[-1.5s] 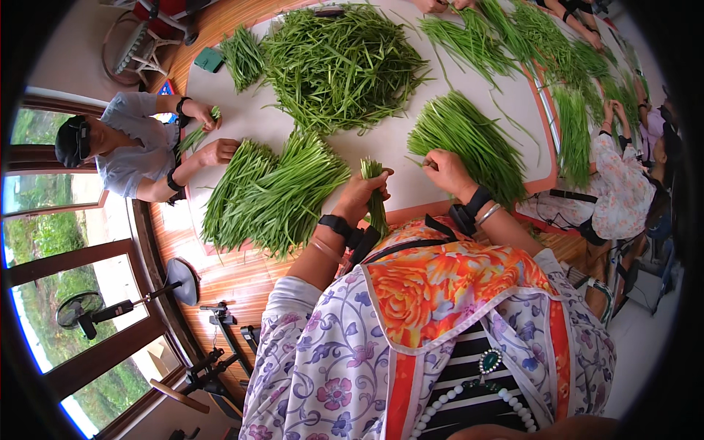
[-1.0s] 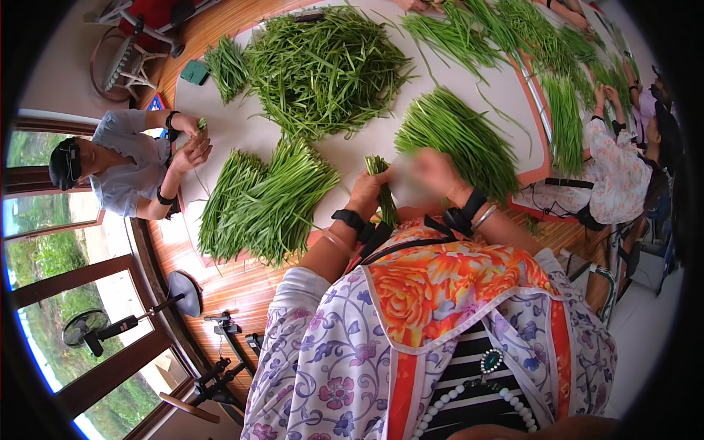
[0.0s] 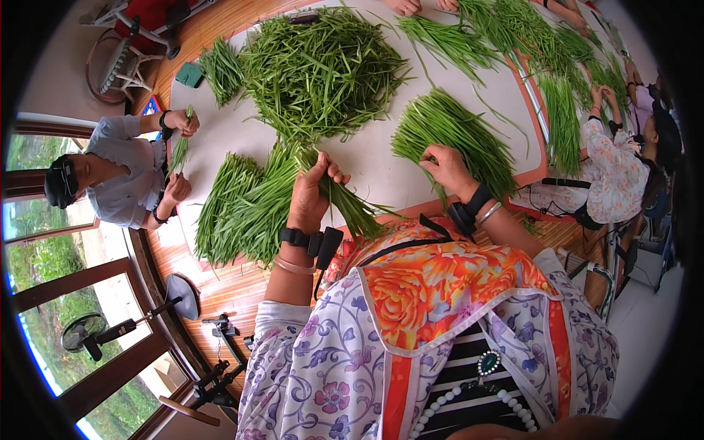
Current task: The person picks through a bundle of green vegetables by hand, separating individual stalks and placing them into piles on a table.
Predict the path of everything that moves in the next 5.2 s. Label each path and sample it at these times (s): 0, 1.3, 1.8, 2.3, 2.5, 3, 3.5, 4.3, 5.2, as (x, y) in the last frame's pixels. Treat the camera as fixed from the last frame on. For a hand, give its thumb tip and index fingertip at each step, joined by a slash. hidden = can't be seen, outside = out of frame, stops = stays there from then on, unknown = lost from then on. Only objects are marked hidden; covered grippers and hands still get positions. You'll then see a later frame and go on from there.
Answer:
bundle of green stalks: (339, 196) (377, 188) (367, 186) (327, 198) (320, 201) (348, 208) (365, 202) stops
left hand: (324, 152)/(333, 157) (388, 156)/(390, 152) (359, 148)/(370, 148) (304, 163)/(313, 162) (295, 165)/(306, 168) (350, 174)/(352, 179) (371, 170)/(374, 176) (365, 180)/(368, 183) (366, 177)/(370, 184)
right hand: (420, 163)/(424, 159) (423, 145)/(426, 141) (418, 174)/(420, 168) (438, 171)/(439, 168) (428, 164)/(430, 162) (416, 164)/(419, 163) (408, 169)/(412, 164) (418, 162)/(421, 160) (431, 141)/(438, 135)

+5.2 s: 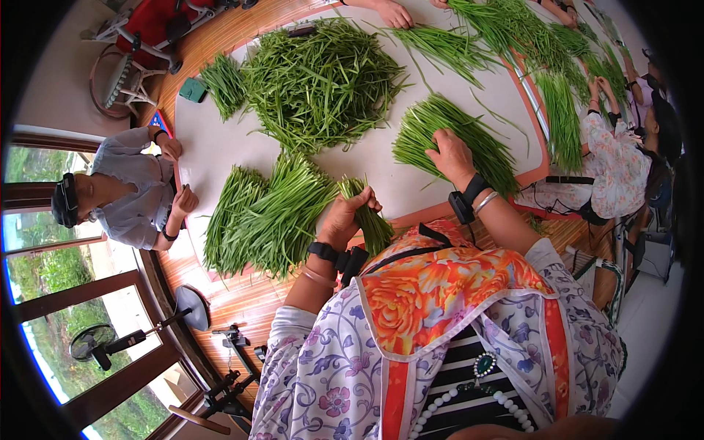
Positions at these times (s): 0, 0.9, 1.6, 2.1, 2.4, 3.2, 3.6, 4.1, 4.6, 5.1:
bundle of green stalks: (366, 214) (374, 205) (403, 185) (393, 185) (368, 181) (375, 199) (368, 210) (325, 239) (338, 231) (368, 210)
left hand: (367, 185)/(371, 192) (377, 172)/(382, 176) (403, 149)/(406, 154) (385, 145)/(392, 145) (344, 144)/(352, 147) (374, 159)/(382, 155) (366, 175)/(374, 176) (322, 200)/(324, 208) (342, 196)/(344, 203) (372, 176)/(377, 175)
right hand: (430, 147)/(438, 140) (439, 144)/(444, 142) (425, 171)/(430, 168) (431, 163)/(437, 161) (432, 158)/(438, 156) (413, 167)/(422, 168) (388, 195)/(393, 196) (392, 167)/(391, 163) (399, 184)/(399, 180) (392, 186)/(402, 179)

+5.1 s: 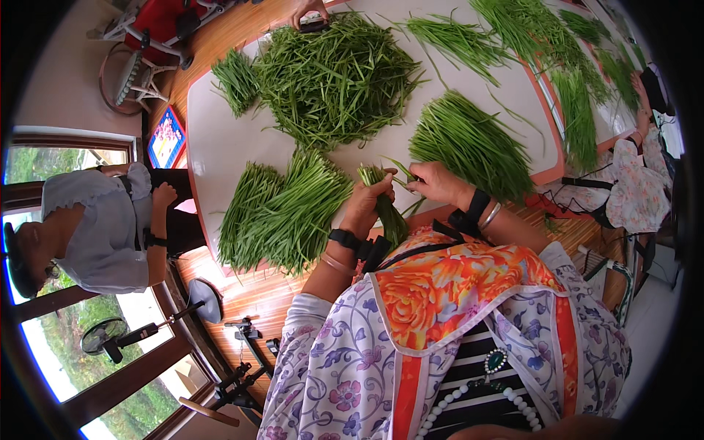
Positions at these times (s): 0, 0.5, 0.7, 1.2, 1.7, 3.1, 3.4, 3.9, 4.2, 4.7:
bundle of green stalks: (384, 206) (395, 192) (381, 192) (314, 223) (304, 229) (313, 201) (322, 196) hidden hidden hidden
left hand: (388, 172)/(393, 171) (389, 158)/(399, 161) (369, 157)/(372, 160) (250, 185)/(263, 186) (264, 186)/(274, 189) (315, 169)/(292, 164) (331, 165)/(306, 153) (330, 185)/(301, 153) (334, 181)/(303, 150) (326, 179)/(295, 146)
right hand: (408, 182)/(417, 175) (406, 181)/(411, 181) (411, 180)/(415, 178) (439, 147)/(448, 140) (451, 140)/(452, 141) (488, 148)/(488, 149) (494, 152)/(494, 153) (488, 157)/(491, 157) (486, 151)/(488, 151) (498, 143)/(499, 141)

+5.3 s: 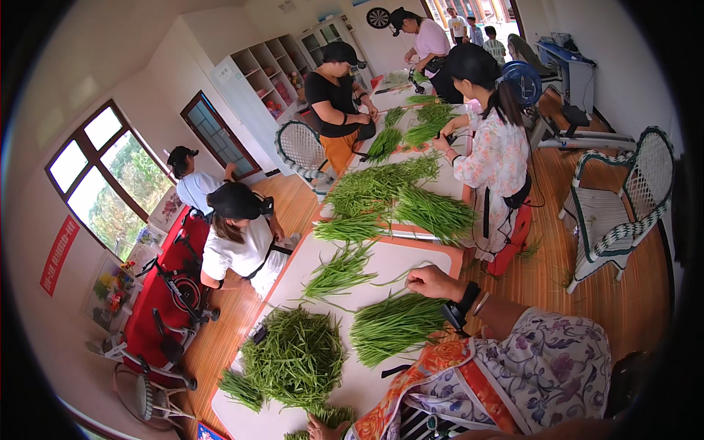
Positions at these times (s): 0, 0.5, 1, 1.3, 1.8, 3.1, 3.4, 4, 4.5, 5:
left hand: (346, 417)/(310, 411) (349, 419)/(312, 412) (372, 322)/(354, 309) (357, 341)/(339, 330) (378, 346)/(373, 337) (393, 330)/(379, 325) (390, 333)/(377, 327) (380, 333)/(367, 328) (391, 336)/(380, 325) (391, 342)/(384, 332)
right hand: (410, 283)/(410, 281) (410, 304)/(407, 302) (428, 318)/(422, 321) (434, 325)/(429, 327) (339, 291)/(344, 294) (336, 307)/(339, 307) (351, 321)/(351, 318) (335, 319)/(339, 319) (342, 317)/(347, 317) (337, 317)/(344, 317)

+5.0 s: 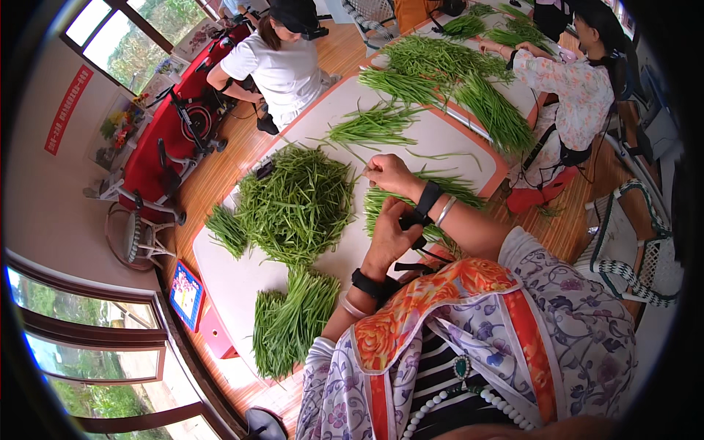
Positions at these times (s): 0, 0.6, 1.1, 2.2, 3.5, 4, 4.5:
left hand: (418, 225)/(415, 211) (406, 210)/(399, 216) (407, 212)/(405, 217) (399, 212)/(408, 207) (394, 267)/(381, 243) (393, 272)/(372, 259) (376, 209)/(371, 215)
right hand: (365, 172)/(373, 175) (381, 192)/(381, 190) (392, 219)/(392, 215) (393, 255)/(389, 255) (381, 288)/(365, 286) (396, 281)/(376, 287) (387, 223)/(384, 219)

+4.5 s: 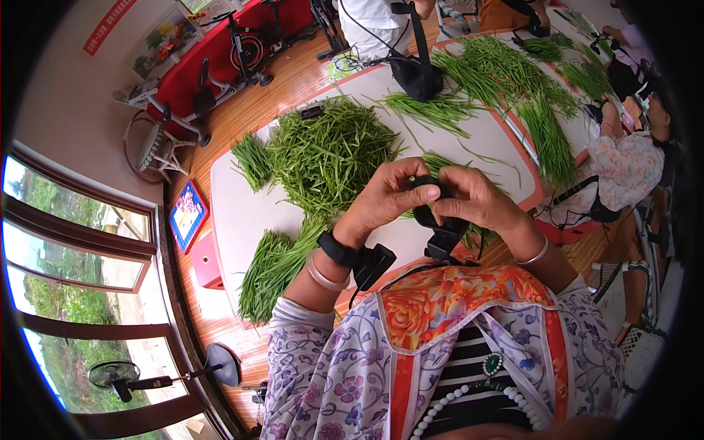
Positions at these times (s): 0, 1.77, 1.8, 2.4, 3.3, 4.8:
left hand: (432, 185)/(422, 189) (402, 173)/(403, 171) (398, 177)/(399, 175) (411, 223)/(411, 214) (403, 269)/(411, 267) (384, 285)/(404, 273)
right hand: (438, 202)/(434, 197) (399, 198)/(393, 184) (395, 201)/(388, 186) (396, 229)/(388, 221) (401, 249)/(387, 245) (393, 264)/(379, 259)

